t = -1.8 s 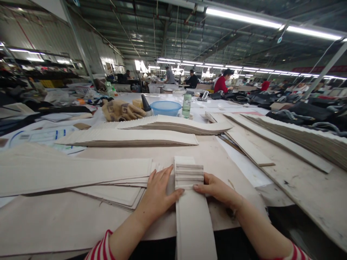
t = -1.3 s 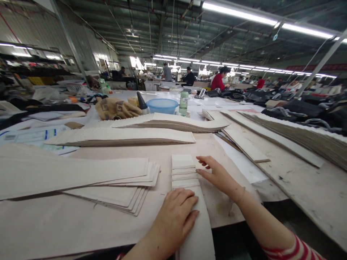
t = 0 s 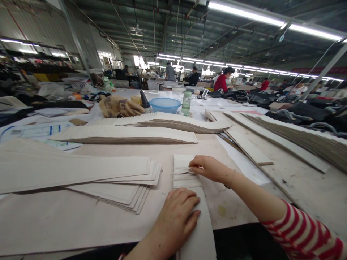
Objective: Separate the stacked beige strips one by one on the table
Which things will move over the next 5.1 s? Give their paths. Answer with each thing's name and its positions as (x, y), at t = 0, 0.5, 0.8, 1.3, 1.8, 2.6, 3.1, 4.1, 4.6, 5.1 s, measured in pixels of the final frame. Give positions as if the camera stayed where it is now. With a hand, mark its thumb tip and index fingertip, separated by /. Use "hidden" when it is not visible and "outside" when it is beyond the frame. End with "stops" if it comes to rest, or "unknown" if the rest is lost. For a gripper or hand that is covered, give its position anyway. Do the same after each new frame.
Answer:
left hand: (198, 212)/(202, 203) (197, 214)/(202, 204) (196, 210)/(202, 204) (188, 193)/(187, 172) (191, 194)/(187, 178) (187, 191)/(183, 169) (186, 191)/(184, 166) (186, 190)/(176, 159) (186, 190)/(176, 159) (187, 191)/(179, 161)
right hand: (191, 169)/(191, 170) (192, 169)/(191, 172) (196, 163)/(192, 163) (192, 178)/(187, 173) (193, 179)/(189, 179) (190, 174)/(188, 172) (186, 173)/(184, 173) (194, 166)/(189, 168) (196, 166)/(190, 166) (197, 178)/(196, 163)

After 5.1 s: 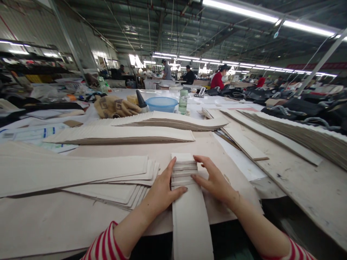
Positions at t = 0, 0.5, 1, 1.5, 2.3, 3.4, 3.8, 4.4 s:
left hand: (183, 188)/(175, 159) (186, 203)/(190, 198) (185, 204)/(190, 199) (185, 204)/(190, 200) (182, 201)/(180, 180) (184, 198)/(185, 184) (184, 198)/(182, 182) (182, 198)/(177, 182)
right hand: (194, 175)/(192, 161) (189, 184)/(189, 187) (188, 185)/(187, 188) (188, 185)/(189, 187) (190, 188)/(184, 183) (190, 189)/(185, 186) (189, 194)/(189, 188) (188, 185)/(186, 185)

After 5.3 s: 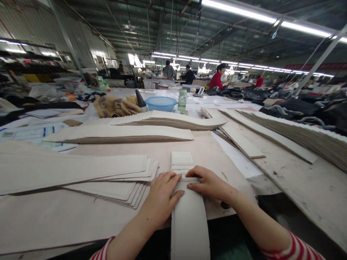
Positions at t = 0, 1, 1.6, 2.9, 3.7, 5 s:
thick bunch of beige strips: (189, 212) (189, 211) (190, 211) (188, 211) (188, 206) outside
left hand: (181, 192)/(182, 179) (183, 192)/(186, 187) (183, 193)/(189, 190) (179, 190)/(178, 172) (179, 190)/(177, 175) unknown
right hand: (190, 186)/(188, 179) (191, 178)/(191, 182) (192, 178)/(192, 180) (189, 158)/(190, 165) (192, 177)/(183, 166) (184, 169)/(177, 173)

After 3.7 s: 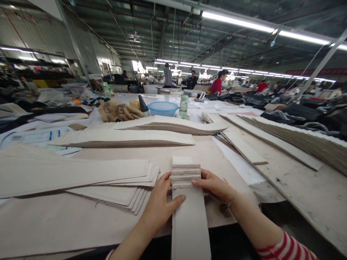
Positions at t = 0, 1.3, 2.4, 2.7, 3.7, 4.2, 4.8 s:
thick bunch of beige strips: (189, 213) outside (86, 172) stops
thin bunch of beige strips: (182, 160) (182, 160) (187, 206) (191, 215) (190, 223) (190, 225) (191, 230)
right hand: (194, 183)/(185, 172) (185, 175)/(178, 178) (183, 185)/(179, 183) (192, 198)/(190, 201) (195, 202)/(190, 201) stops

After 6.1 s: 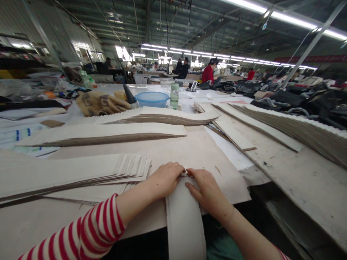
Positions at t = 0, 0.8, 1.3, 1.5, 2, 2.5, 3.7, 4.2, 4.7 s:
left hand: (179, 179)/(184, 176) (174, 181)/(175, 182) (173, 183)/(172, 181) (172, 183)/(172, 183) (160, 186)/(168, 178) (180, 169)/(177, 169) (181, 176)/(186, 177) (175, 178)/(181, 166) (171, 179)/(174, 170)
right hand: (189, 184)/(187, 172) (181, 183)/(179, 179) (181, 183)/(175, 182) (182, 183)/(175, 182) (176, 192)/(173, 181) (179, 191)/(174, 181) (181, 190)/(176, 184) (185, 180)/(181, 176) (182, 178)/(175, 170)

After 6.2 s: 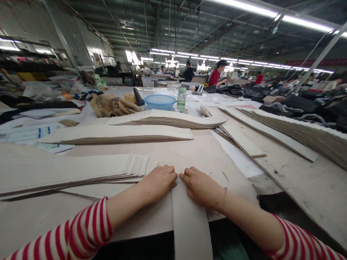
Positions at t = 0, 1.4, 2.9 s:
thin bunch of beige strips: (190, 217) (190, 216) (84, 142)
left hand: (175, 183)/(175, 182) (182, 188)/(186, 184) (6, 121)/(10, 124)
right hand: (188, 186)/(181, 182) (196, 179)/(193, 171) (169, 144)/(156, 158)

